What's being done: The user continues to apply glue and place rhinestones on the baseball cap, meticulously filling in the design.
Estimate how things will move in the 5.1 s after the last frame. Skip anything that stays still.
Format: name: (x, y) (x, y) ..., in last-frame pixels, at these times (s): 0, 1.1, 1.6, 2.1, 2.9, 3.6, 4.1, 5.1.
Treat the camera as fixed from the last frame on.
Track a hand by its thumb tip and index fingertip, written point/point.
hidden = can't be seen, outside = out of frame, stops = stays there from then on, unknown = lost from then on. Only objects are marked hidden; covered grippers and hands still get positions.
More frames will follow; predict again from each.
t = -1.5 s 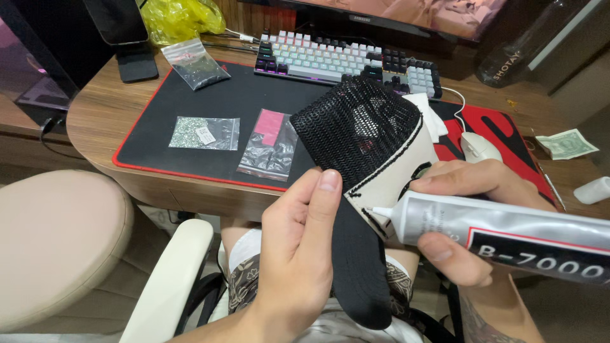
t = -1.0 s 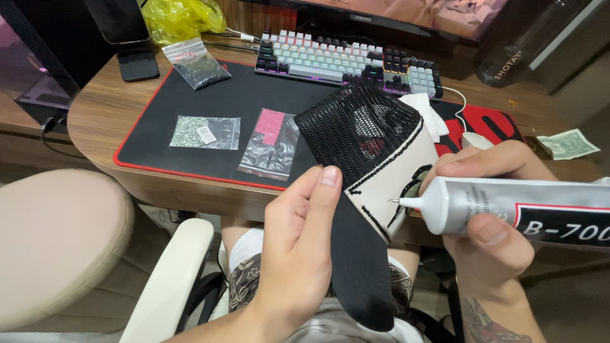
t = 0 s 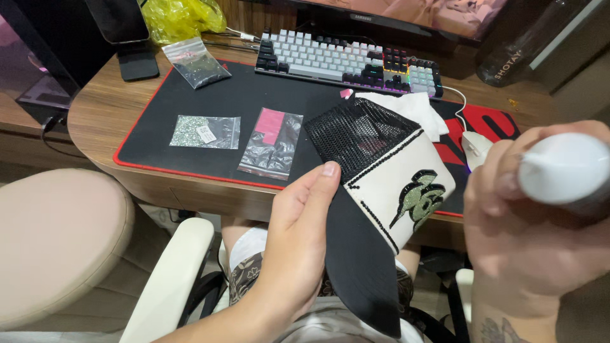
black and white baseball cap: (374, 195) (258, 108) (220, 89) (228, 92) (242, 100) (251, 103) stops
B-7000 glue tube: (567, 170) (528, 121) (456, 138) (440, 158) stops
white rhinestone picker pen with pink end: hidden (377, 160) (377, 160) (377, 160) (378, 140) (397, 98) (366, 104) (373, 101)
left hand: (333, 165)/(344, 203) (190, 85)/(215, 104) (144, 70)/(170, 90) (158, 73)/(180, 94) (179, 78)/(207, 92) (191, 82)/(216, 97) (192, 82)/(218, 92) (189, 81)/(218, 93)
right hand: (607, 192)/(551, 144) (488, 89)/(520, 64) (438, 124)/(507, 58) (422, 157)/(430, 124) (371, 141)/(365, 134) (368, 117)/(365, 128) (341, 124)/(340, 128) (351, 120)/(353, 129)

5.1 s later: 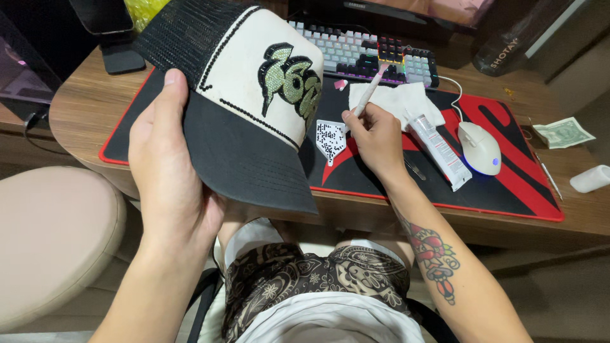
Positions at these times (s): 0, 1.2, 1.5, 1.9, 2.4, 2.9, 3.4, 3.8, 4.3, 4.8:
black and white baseball cap: (238, 97) (339, 158) (352, 175) stops
white rhinestone picker pen with pink end: (368, 93) (528, 129) (499, 179) (498, 191) (497, 198) (496, 198) (494, 195) stops
left hand: (172, 75)/(204, 87) (292, 140)/(294, 187) (316, 159)/(305, 209) stops
right hand: (346, 112)/(348, 122) (482, 122)/(463, 138) (406, 167)/(407, 176) (396, 174)/(397, 187) (395, 179)/(395, 184) (394, 179)/(393, 187) (391, 178)/(391, 185) stops

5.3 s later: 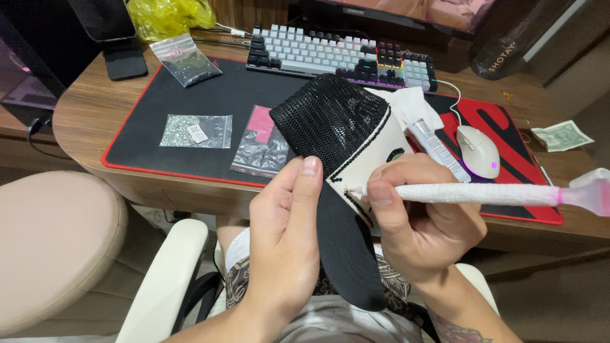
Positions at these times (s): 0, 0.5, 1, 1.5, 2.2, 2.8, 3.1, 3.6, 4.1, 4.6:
white rhinestone picker pen with pink end: (480, 193) (483, 188) (480, 189) (479, 191) (480, 189) (477, 189) (476, 188) (477, 191) (471, 231) (456, 253)
right hand: (381, 178)/(384, 185) (386, 176)/(389, 186) (383, 176)/(385, 183) (381, 176)/(382, 186) (383, 175)/(385, 186) (382, 176)/(383, 185) (381, 176)/(384, 184) (381, 177)/(385, 183) (381, 193)/(373, 193) (375, 203)/(366, 195)

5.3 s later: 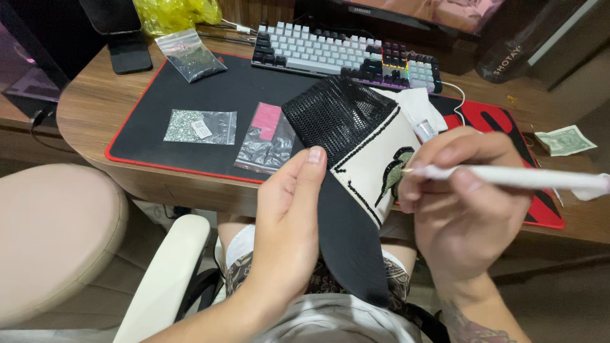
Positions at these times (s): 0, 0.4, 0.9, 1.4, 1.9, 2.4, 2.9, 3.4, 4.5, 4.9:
black and white baseball cap: (353, 174) (350, 161) (324, 141) (306, 129) (298, 132) (300, 132) stops
white rhinestone picker pen with pink end: (515, 177) (515, 137) (455, 135) (491, 141) (394, 267) (391, 271) (386, 276) (385, 278) (399, 252) (407, 234)
left hand: (315, 152)/(310, 198) (302, 138)/(330, 142) (268, 121)/(293, 117) (254, 109)/(279, 123) (256, 132)/(264, 176) (258, 134)/(264, 181) (259, 134)/(262, 185) (259, 135)/(265, 184) (266, 135)/(271, 180) (266, 136)/(269, 184)
right hand: (460, 173)/(443, 165) (494, 130)/(473, 126) (466, 126)/(459, 141) (455, 139)/(443, 128) (318, 248)/(324, 235) (318, 244)/(320, 244) (328, 238)/(317, 250) (329, 252)/(314, 260) (323, 247)/(321, 244) (329, 242)/(327, 228)

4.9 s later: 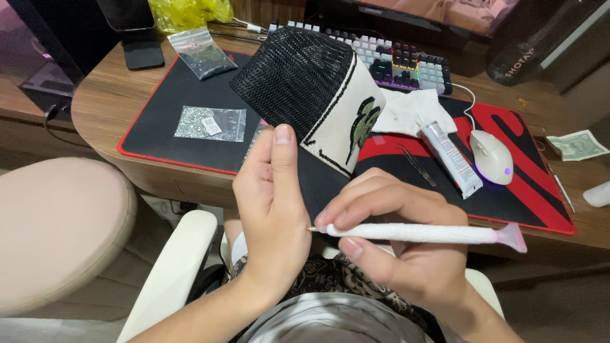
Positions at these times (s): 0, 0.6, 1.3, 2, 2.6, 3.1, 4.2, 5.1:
black and white baseball cap: (316, 133) (312, 132) (335, 136) (356, 146) (307, 114) (266, 88) (268, 90) (338, 145)
white rhinestone picker pen with pink end: (419, 233) (438, 183) (502, 145) (520, 158) (498, 117) (390, 110) (376, 101) (510, 157)
left hand: (279, 134)/(281, 181) (271, 130)/(273, 178) (274, 117)/(307, 114) (297, 125)/(321, 135) (255, 100)/(283, 115) (205, 75)/(243, 81) (210, 77)/(245, 76) (291, 129)/(296, 171)
right hand: (340, 240)/(338, 226) (421, 190)/(399, 198) (490, 137)/(473, 143) (478, 124)/(474, 107) (453, 99)/(441, 96) (361, 124)/(361, 128) (354, 120)/(354, 125) (423, 153)/(420, 165)

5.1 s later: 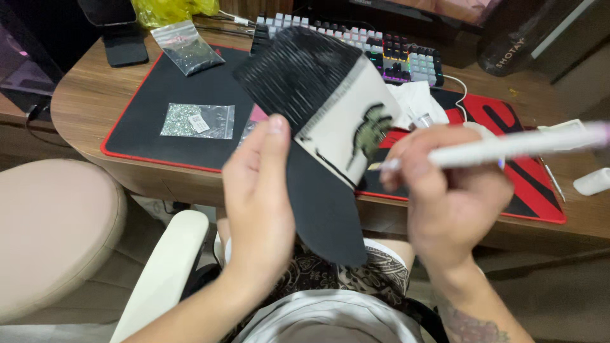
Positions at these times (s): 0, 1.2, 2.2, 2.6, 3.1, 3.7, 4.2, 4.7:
black and white baseball cap: (324, 141) (343, 164) (341, 164) (341, 163) (332, 154) (265, 100) (250, 94) (251, 95)
white rhinestone picker pen with pink end: (500, 150) (481, 201) (479, 202) (486, 184) (493, 97) (423, 109) (381, 102) (376, 100)
left hand: (275, 125)/(281, 169) (309, 158)/(304, 205) (309, 156)/(305, 201) (305, 150)/(300, 195) (289, 129)/(300, 159) (199, 80)/(232, 100) (181, 73)/(220, 84) (185, 74)/(220, 97)
right hand: (412, 147)/(409, 160) (382, 175)/(384, 177) (378, 174)/(377, 177) (386, 166)/(388, 169) (450, 90)/(446, 100) (384, 111)/(386, 115) (353, 117)/(353, 123) (348, 115)/(349, 122)

